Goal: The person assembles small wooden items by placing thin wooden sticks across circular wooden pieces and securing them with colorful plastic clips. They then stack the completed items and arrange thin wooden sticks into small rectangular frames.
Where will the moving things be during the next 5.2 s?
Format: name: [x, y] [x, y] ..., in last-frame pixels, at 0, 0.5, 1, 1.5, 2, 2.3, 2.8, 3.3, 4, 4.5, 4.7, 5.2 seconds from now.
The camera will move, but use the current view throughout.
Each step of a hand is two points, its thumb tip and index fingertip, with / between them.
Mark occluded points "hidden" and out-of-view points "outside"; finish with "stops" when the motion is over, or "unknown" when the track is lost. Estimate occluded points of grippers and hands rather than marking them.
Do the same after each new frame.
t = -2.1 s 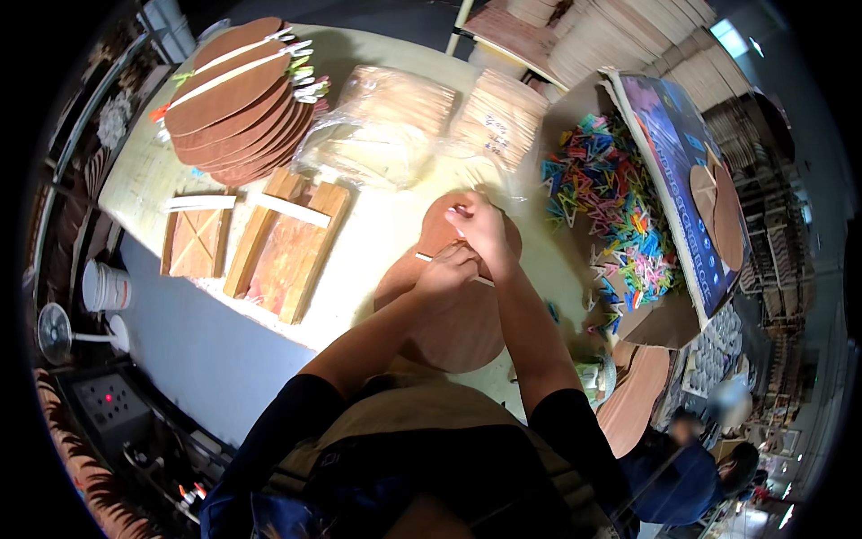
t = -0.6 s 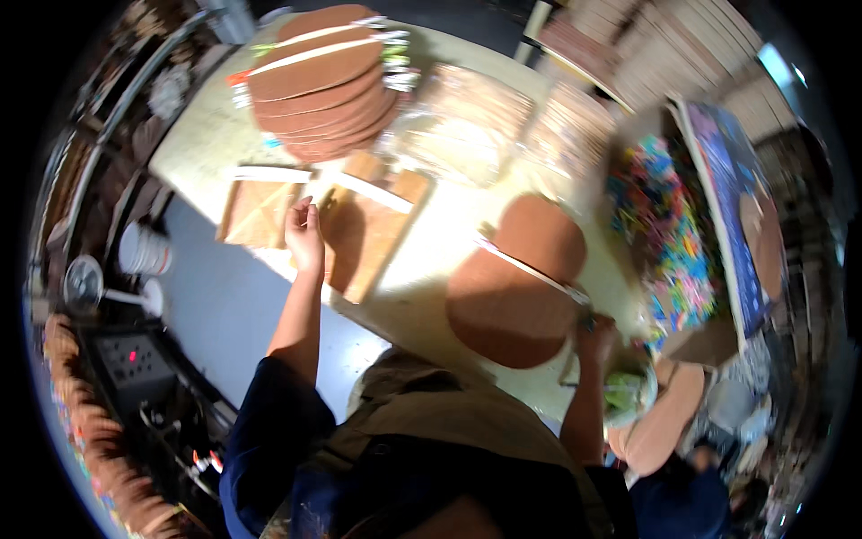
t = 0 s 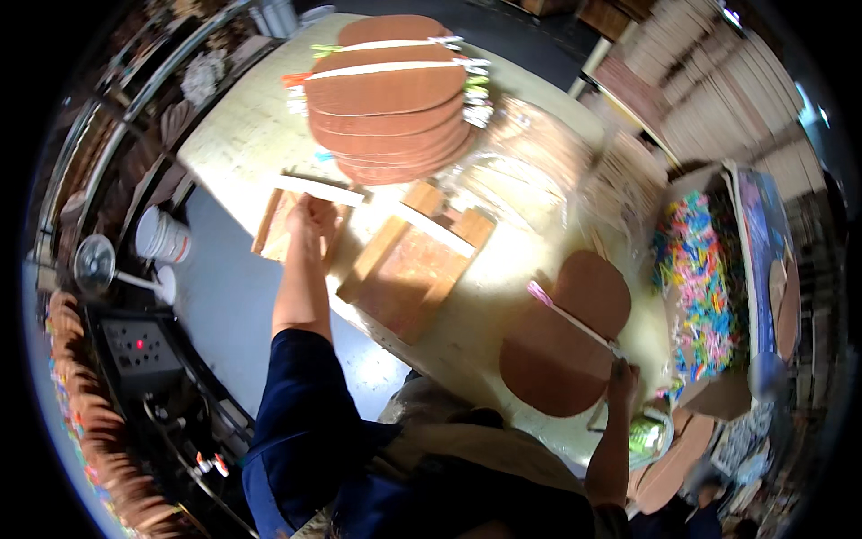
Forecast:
guitar-shaped wooden panel: [567, 336] [567, 336] [567, 336] [567, 336] [567, 336] [567, 336] [567, 336] [567, 336] [570, 337] [465, 95] [367, 47] [394, 68]
guitar-shaped wooden panel: [673, 462] [673, 462] [673, 462] [673, 462] [673, 462] [673, 462] [673, 462] [673, 462] [673, 462] [673, 462] [673, 462] [684, 446]
short wooden stick: [582, 327] [582, 327] [582, 327] [582, 327] [582, 327] [582, 327] [582, 327] [582, 327] [582, 327] [475, 61] [371, 23] hidden
long wooden stick: [321, 190] [506, 264] [553, 350] [551, 350] [547, 347] [544, 344] [547, 345] [549, 347] [550, 352] [456, 117] [366, 54] [365, 68]
pale pink clip: [539, 292] [539, 292] [539, 292] [539, 292] [539, 292] [539, 292] [539, 292] [539, 292] [539, 292] [363, 43] [289, 35] hidden
white clip: [614, 344] [614, 344] [614, 344] [614, 344] [614, 344] [614, 344] [614, 344] [614, 344] [614, 344] [569, 86] [447, 18] hidden
blue clip: hidden [636, 369] [620, 389] [616, 391] [616, 391] [616, 391] [616, 391] [616, 391] [616, 391] [599, 161] [477, 51] [478, 64]
yellow clip: hidden hidden [616, 381] [618, 381] [575, 335] [538, 297] [500, 320] [510, 329] [510, 329] [333, 113] [266, 74] [286, 94]
left hand: [308, 193]/[313, 198] [457, 275]/[458, 276] [554, 350]/[558, 350] [552, 349]/[555, 349] [552, 351]/[554, 351] [556, 354]/[564, 345] [562, 353]/[567, 342] [557, 352]/[565, 348] [508, 381]/[508, 366] [376, 185]/[374, 178] [307, 106]/[304, 104] [539, 270]/[546, 241]
right hand: [613, 365]/[619, 362] [617, 357]/[627, 356] [609, 386]/[607, 385] [610, 374]/[616, 369] [594, 289]/[606, 283] [524, 272]/[522, 267] [481, 305]/[479, 304] [573, 302]/[574, 283] [662, 472]/[665, 483] [663, 470]/[658, 488] [665, 472]/[661, 485] [657, 479]/[664, 483]

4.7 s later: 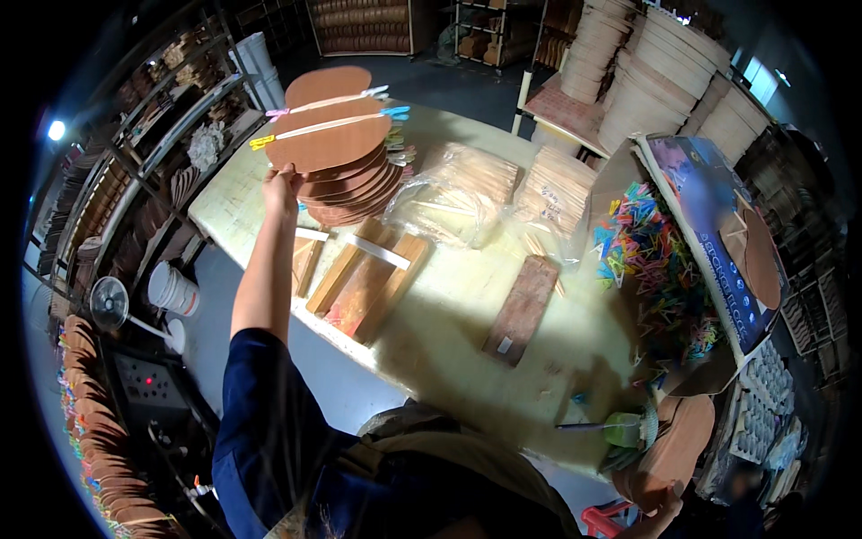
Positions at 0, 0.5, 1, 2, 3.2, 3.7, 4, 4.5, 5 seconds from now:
guitar-shaped wooden panel: [676, 451] [680, 445] [672, 456] [503, 340] [505, 329] stops
short wooden stick: hidden hidden hidden hidden [500, 304] [511, 318] [510, 316] [506, 317] [503, 316]
pale pink clip: [276, 113] hidden hidden hidden hidden [284, 128] stops
blue clip: [579, 399] [579, 399] [579, 399] hidden [575, 353] [558, 333] stops
left hand: [291, 164]/[288, 163] [461, 269]/[461, 242] [597, 488]/[632, 477] [456, 326]/[460, 311] [490, 303]/[491, 304] [518, 319]/[519, 320] [516, 319]/[518, 320] [520, 323]/[522, 319] [517, 329]/[521, 324]
right hand: [673, 483]/[672, 499] [664, 491]/[674, 495] [657, 489]/[672, 500] [583, 388]/[591, 394] [584, 353]/[580, 353] [568, 340]/[566, 338] [625, 348]/[641, 353] [472, 268]/[471, 266] [495, 269]/[494, 264]

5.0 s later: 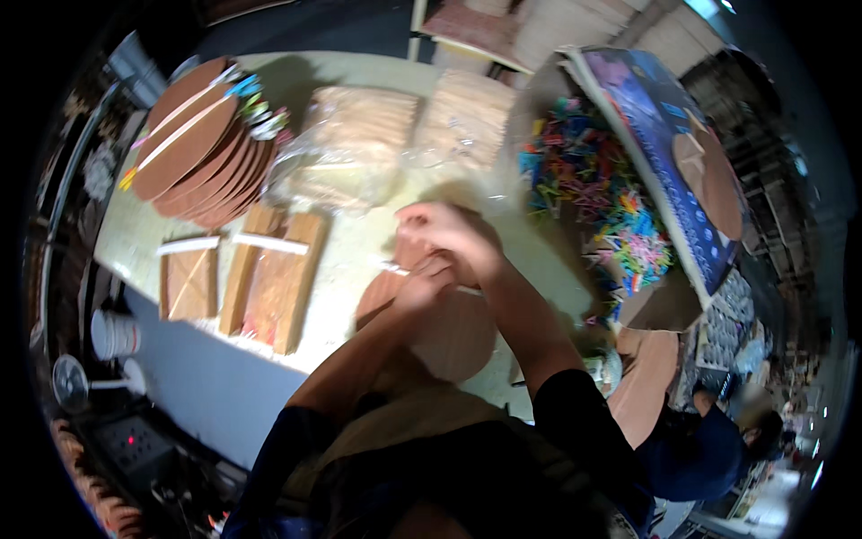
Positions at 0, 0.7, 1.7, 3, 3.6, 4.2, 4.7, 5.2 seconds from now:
long wooden stick: hidden hidden hidden [341, 258] [429, 319] stops
white clip: hidden hidden hidden hidden hidden hidden [349, 280] [360, 303]
left hand: [451, 290]/[454, 284] [443, 293]/[445, 290] [350, 265]/[347, 247] [304, 281]/[302, 282] [428, 321]/[429, 321] [430, 320]/[429, 319] [430, 320]/[435, 312] [428, 321]/[436, 316]
right hand: [411, 226]/[410, 219] [590, 180]/[614, 167] [528, 310]/[534, 296] [506, 334]/[511, 326] [522, 333]/[516, 335] [527, 318]/[545, 316] [346, 276]/[343, 275] [484, 269]/[487, 249]

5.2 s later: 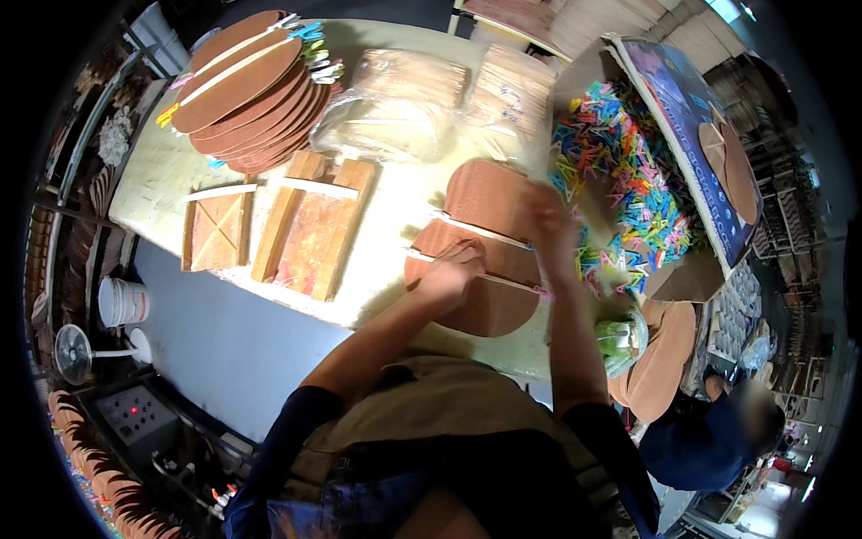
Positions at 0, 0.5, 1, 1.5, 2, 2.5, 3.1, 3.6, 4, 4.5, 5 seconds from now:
guitar-shaped wooden panel: [480, 248] [475, 246] [281, 57] [227, 64] [238, 74] stops
guitar-shaped wooden panel: [661, 361] [661, 361] [661, 361] [661, 361] [663, 358] [679, 377] [504, 276] [481, 246] stops
short wooden stick: [486, 233] [486, 233] [275, 21] [223, 48] hidden hidden [228, 55] stops
long wooden stick: [474, 274] [471, 272] [283, 68] [225, 67] hidden hidden [234, 82] stops
short wooden stick: hidden hidden hidden hidden hidden hidden hidden hidden [316, 186] [374, 175] [490, 233]
blue clip: [541, 250] [541, 250] outside [277, 18] hidden hidden [282, 21] stops
white clip: [438, 214] [438, 214] [192, 57] [172, 79] hidden hidden [178, 89] stops
pink clip: [543, 292] [543, 292] [410, 33] [299, 27] hidden hidden [308, 37] stops
white clip: [405, 251] [405, 251] [173, 119] [158, 115] hidden hidden [168, 131] stops
left hand: [472, 273]/[481, 268] [418, 300]/[414, 291] [222, 151]/[223, 153] [174, 125]/[170, 136] [572, 372]/[607, 355] [586, 400]/[619, 385] [452, 274]/[450, 260] [422, 231]/[412, 221] [305, 186]/[309, 193] [375, 183]/[376, 187] [494, 234]/[494, 235]
right hand: [531, 224]/[534, 205] [652, 391]/[661, 405] [647, 390]/[651, 398] [648, 397]/[647, 402] [647, 386]/[659, 412] [661, 429]/[665, 424] [547, 331]/[546, 325] [533, 299]/[537, 282] [538, 294]/[536, 282] [537, 285]/[546, 280] [548, 256]/[544, 254]

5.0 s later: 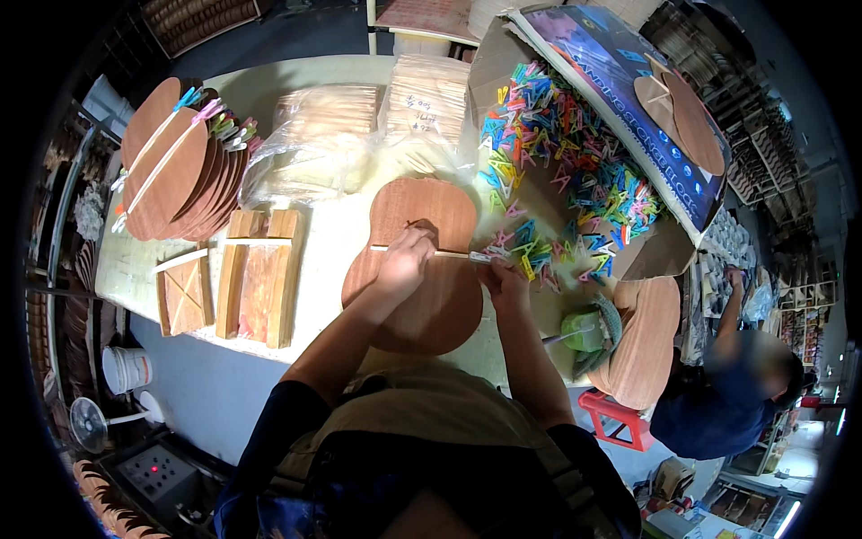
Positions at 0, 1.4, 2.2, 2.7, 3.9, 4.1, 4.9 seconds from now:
long wooden stick: hidden hidden [182, 262] [193, 259] [414, 293] stops
left hand: [427, 251]/[427, 252] [431, 251]/[437, 243] [192, 263]/[191, 264] [191, 263]/[192, 264] [402, 298]/[407, 295] [403, 298]/[408, 295] [410, 297]/[411, 293]
right hand: [496, 259]/[492, 257] [364, 235]/[362, 231] [522, 283]/[523, 279] [512, 305]/[515, 301] [510, 288]/[505, 287] [517, 290]/[526, 282] [406, 236]/[399, 215]

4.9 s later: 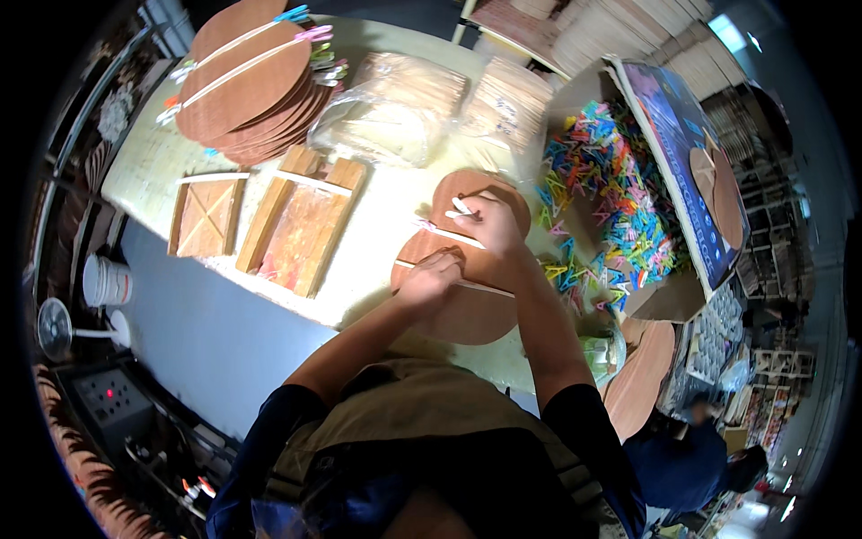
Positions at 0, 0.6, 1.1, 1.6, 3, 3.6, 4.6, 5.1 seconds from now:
guitar-shaped wooden panel: [463, 257] [463, 257] [463, 257] [463, 256] [233, 49] [233, 56] [237, 48] [237, 48]
guitar-shaped wooden panel: [641, 379] [641, 379] [641, 379] [641, 379] [636, 376] [691, 362] [447, 255] [447, 255]
short wooden stick: [465, 240] [465, 240] [465, 240] [465, 240] [236, 26] [239, 33] [243, 20] [243, 20]
long wooden stick: [455, 280] [454, 277] [459, 280] [457, 281] [231, 48] [226, 60] [230, 51] [230, 51]
short wooden stick: hidden hidden hidden hidden hidden hidden [296, 197] [292, 171]
white clip: [524, 255] [524, 255] [524, 255] [524, 255] [287, 4] stops
pale pink clip: [424, 224] [424, 224] [424, 224] [424, 224] [182, 52] hidden [182, 54] [182, 54]
pink clip: [527, 300] [527, 300] [527, 300] [527, 300] [307, 16] [294, 28] stops
white clip: [459, 208] [402, 221] [394, 261] [394, 261] [162, 88] [166, 100] [161, 95] [161, 95]
left hand: [453, 281]/[456, 278] [453, 284]/[462, 273] [450, 282]/[463, 270] [403, 317]/[401, 308] [190, 93]/[192, 93] [186, 104]/[173, 124] [285, 188]/[295, 192] [297, 182]/[300, 182]
right hand: [462, 224]/[460, 202] [399, 221]/[394, 219] [477, 233]/[472, 213] [629, 409]/[635, 421] [644, 433]/[635, 428] [643, 421]/[646, 416] [529, 276]/[529, 264] [523, 294]/[527, 288]

